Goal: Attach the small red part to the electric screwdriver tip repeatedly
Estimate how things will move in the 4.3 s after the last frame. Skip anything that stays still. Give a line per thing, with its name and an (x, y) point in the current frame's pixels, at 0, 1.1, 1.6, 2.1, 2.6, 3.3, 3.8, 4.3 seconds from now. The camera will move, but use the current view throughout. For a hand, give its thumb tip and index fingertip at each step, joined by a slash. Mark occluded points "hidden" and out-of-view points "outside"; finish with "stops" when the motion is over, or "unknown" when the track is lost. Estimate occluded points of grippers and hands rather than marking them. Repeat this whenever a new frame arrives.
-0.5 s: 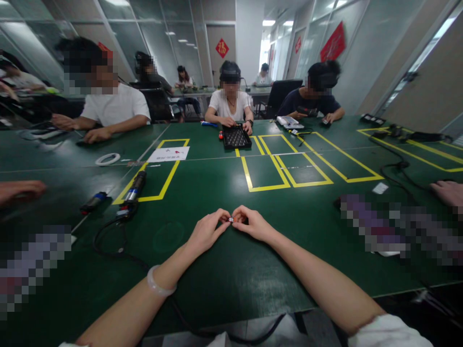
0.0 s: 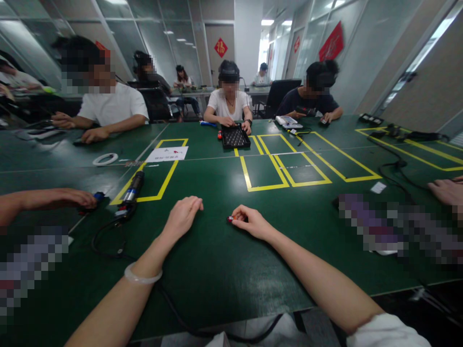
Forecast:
black and blue corded electric screwdriver: (131, 196) (171, 194) (226, 202) (228, 204) (229, 203) (202, 192) (131, 194) hidden
left hand: (200, 201)/(201, 210) (180, 207)/(172, 197) (227, 227)/(227, 205) (229, 228)/(228, 206) (232, 224)/(227, 204) (205, 208)/(203, 192) (140, 203)/(129, 195) unknown

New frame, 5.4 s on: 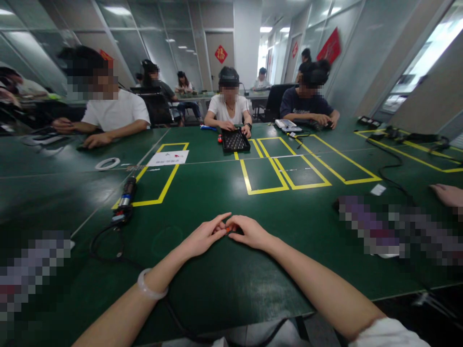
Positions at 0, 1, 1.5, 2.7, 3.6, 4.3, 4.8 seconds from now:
black and blue corded electric screwdriver: (126, 200) (126, 200) (126, 200) (124, 201) (177, 196) (224, 207) (226, 207)
left hand: (227, 231)/(233, 214) (227, 229)/(229, 227) (227, 229)/(227, 227) (136, 209)/(120, 206) (186, 210)/(175, 203) (227, 230)/(224, 208) (227, 229)/(225, 208)
right hand: (230, 236)/(227, 229) (230, 232)/(229, 228) (230, 231)/(229, 226) stops

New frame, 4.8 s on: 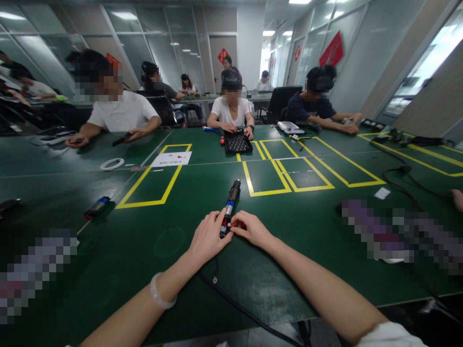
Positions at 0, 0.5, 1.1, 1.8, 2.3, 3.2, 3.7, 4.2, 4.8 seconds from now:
black and blue corded electric screwdriver: (230, 208) (229, 207) (202, 196) (129, 201) (131, 199) (128, 202) stops
left hand: (230, 231)/(228, 209) (229, 229)/(229, 208) (203, 213)/(200, 198) (135, 210)/(125, 205) (142, 204)/(136, 206) (229, 236)/(233, 222) (229, 233)/(231, 229) (219, 221)/(222, 221) (136, 212)/(120, 212)

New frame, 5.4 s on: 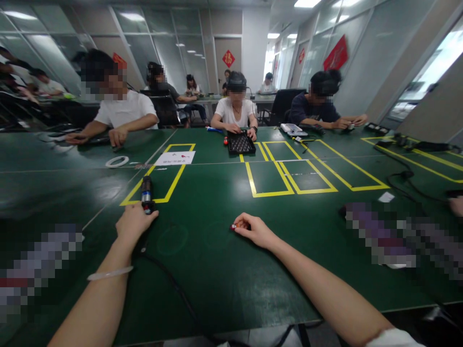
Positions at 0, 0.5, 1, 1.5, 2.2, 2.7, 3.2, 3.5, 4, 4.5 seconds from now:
black and blue corded electric screwdriver: (147, 196) (206, 198) (223, 207) (224, 209) (213, 198) (159, 192) (144, 192) stops
left hand: (159, 209)/(145, 207) (211, 218)/(206, 205) (231, 230)/(227, 210) (232, 231)/(229, 210) (215, 215)/(210, 199) (163, 204)/(154, 195) (147, 208)/(138, 199) (147, 201)/(139, 202) (231, 229)/(236, 213) (232, 232)/(235, 226)

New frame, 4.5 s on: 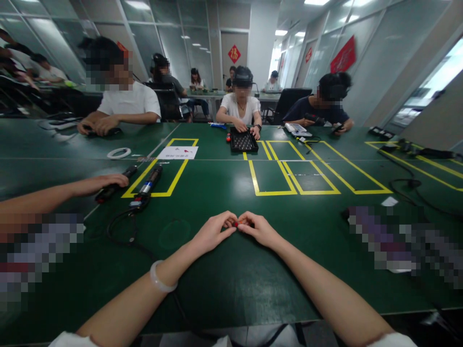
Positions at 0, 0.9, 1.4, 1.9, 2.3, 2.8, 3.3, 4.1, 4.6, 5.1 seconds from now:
black and blue corded electric screwdriver: (146, 187) (146, 187) (146, 186) (148, 187) (167, 188) (220, 198) (232, 206) (234, 203) (200, 188) (154, 186)
left hand: (237, 229)/(240, 223) (233, 221)/(235, 219) (154, 199)/(135, 197) (153, 204)/(144, 194) (176, 204)/(165, 197) (223, 221)/(218, 203) (235, 229)/(233, 207) (235, 222)/(231, 202) (201, 203)/(194, 189) (159, 196)/(148, 188)

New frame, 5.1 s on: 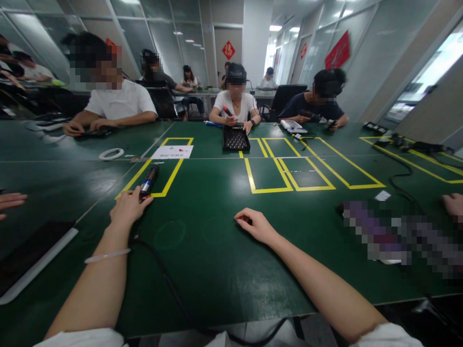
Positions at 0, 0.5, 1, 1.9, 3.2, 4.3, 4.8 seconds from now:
black and blue corded electric screwdriver: (146, 186) (142, 184) (140, 186) (140, 186) (141, 186) (227, 202) (229, 203)
left hand: (152, 196)/(141, 189) (149, 197)/(140, 195) (184, 196)/(186, 194) (230, 226)/(234, 215) (148, 202)/(138, 193) (227, 226)/(226, 207) (229, 227)/(228, 208)

